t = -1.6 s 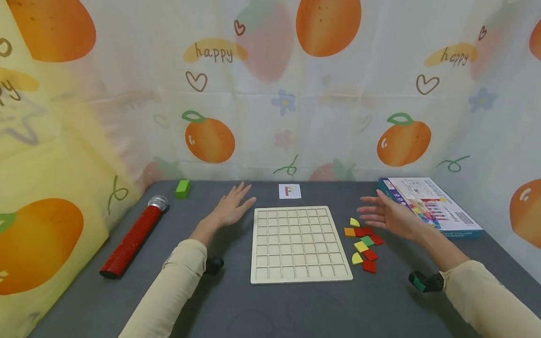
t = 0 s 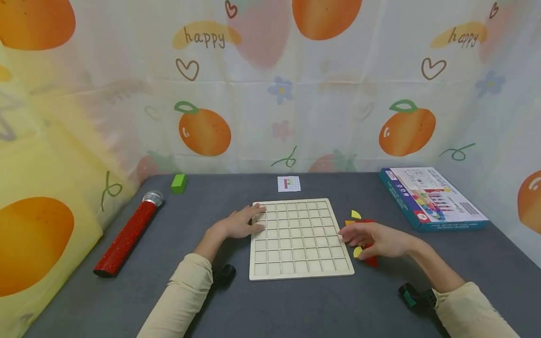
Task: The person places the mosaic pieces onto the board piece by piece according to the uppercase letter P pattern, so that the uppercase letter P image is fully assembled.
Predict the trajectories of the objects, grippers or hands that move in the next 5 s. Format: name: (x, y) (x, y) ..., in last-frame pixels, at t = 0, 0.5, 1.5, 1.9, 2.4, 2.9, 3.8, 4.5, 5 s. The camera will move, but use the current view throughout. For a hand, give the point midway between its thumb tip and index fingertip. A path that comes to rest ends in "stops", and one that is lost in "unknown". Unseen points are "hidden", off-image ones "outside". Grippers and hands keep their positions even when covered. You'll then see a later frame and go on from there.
yellow quarter-circle tile: (358, 252) (358, 252) (356, 244) (356, 233) (355, 224) (350, 214) (328, 207) (314, 208) (308, 210)
right hand: (342, 244) (344, 244) (342, 242) (344, 235) (346, 224) (342, 212) (321, 205) (309, 206) (303, 207)

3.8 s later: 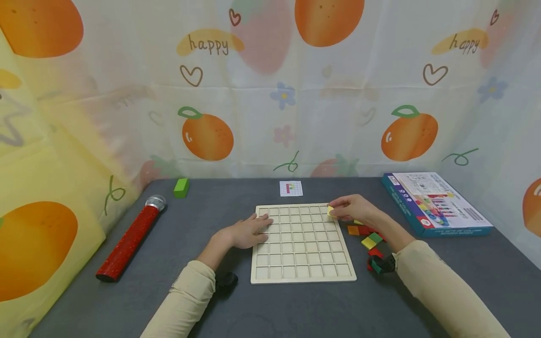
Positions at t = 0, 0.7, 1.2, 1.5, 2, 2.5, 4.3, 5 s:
yellow quarter-circle tile: (330, 211) (317, 213) (310, 215) (307, 216) stops
right hand: (324, 209) (311, 210) (305, 212) (301, 213) (300, 214) (300, 213) (333, 217) (342, 227)

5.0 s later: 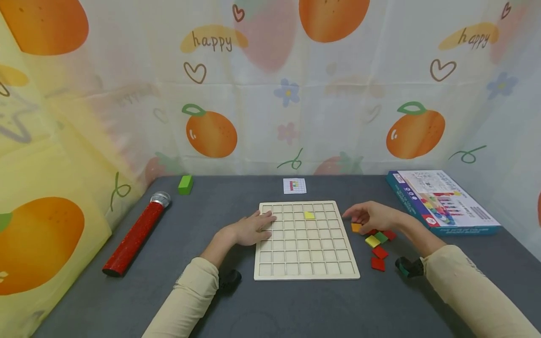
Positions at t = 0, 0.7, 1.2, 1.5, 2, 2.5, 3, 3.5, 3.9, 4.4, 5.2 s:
orange square tile: (356, 227) (356, 224) (352, 218) (346, 215) (334, 211) (322, 209) (312, 210) (306, 212) (303, 213) (300, 215) (299, 216)
right hand: (346, 225) (344, 223) (344, 219) (340, 216) (328, 210) (317, 208) (308, 207) (302, 209) (299, 210) (295, 211) (296, 206)

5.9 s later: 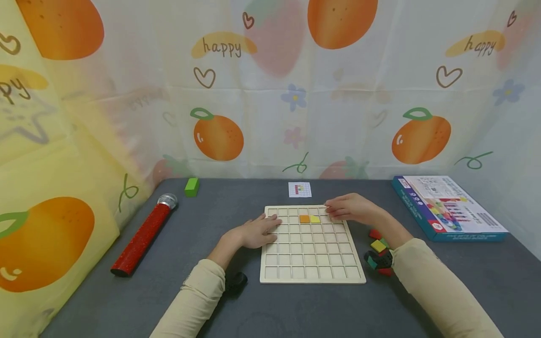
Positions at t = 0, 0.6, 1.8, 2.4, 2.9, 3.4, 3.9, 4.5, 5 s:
red square tile: (375, 234) (375, 234) (375, 234) (375, 234) (370, 231) (367, 231) (365, 230) (365, 229) (364, 223)
right hand: (321, 204) (338, 206) (366, 215) (368, 216) (363, 215) (357, 215) (355, 224) stops

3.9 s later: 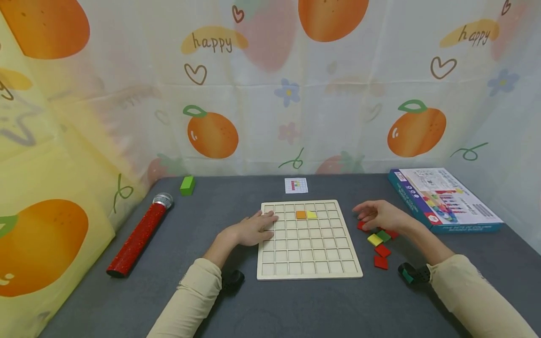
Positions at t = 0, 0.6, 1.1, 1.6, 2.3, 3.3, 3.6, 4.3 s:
red square tile: (361, 224) (361, 223) (360, 218) (347, 212) (326, 210) (303, 212) (298, 212) (293, 213)
right hand: (352, 219) (352, 221) (351, 220) (341, 212) (321, 208) (299, 208) (294, 209) (288, 210)

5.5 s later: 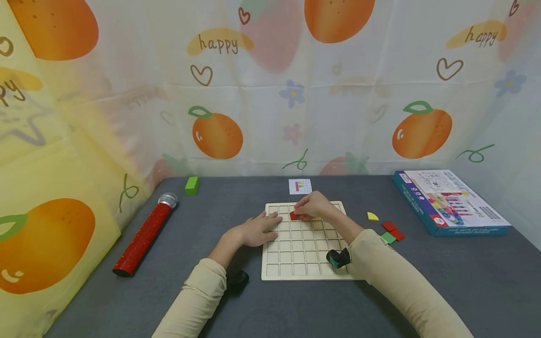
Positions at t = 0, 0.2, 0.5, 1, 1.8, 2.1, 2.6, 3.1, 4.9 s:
right hand: (289, 211) (289, 210) (290, 207) (299, 202) (330, 198) (342, 198) (358, 198) (373, 202) (375, 216)

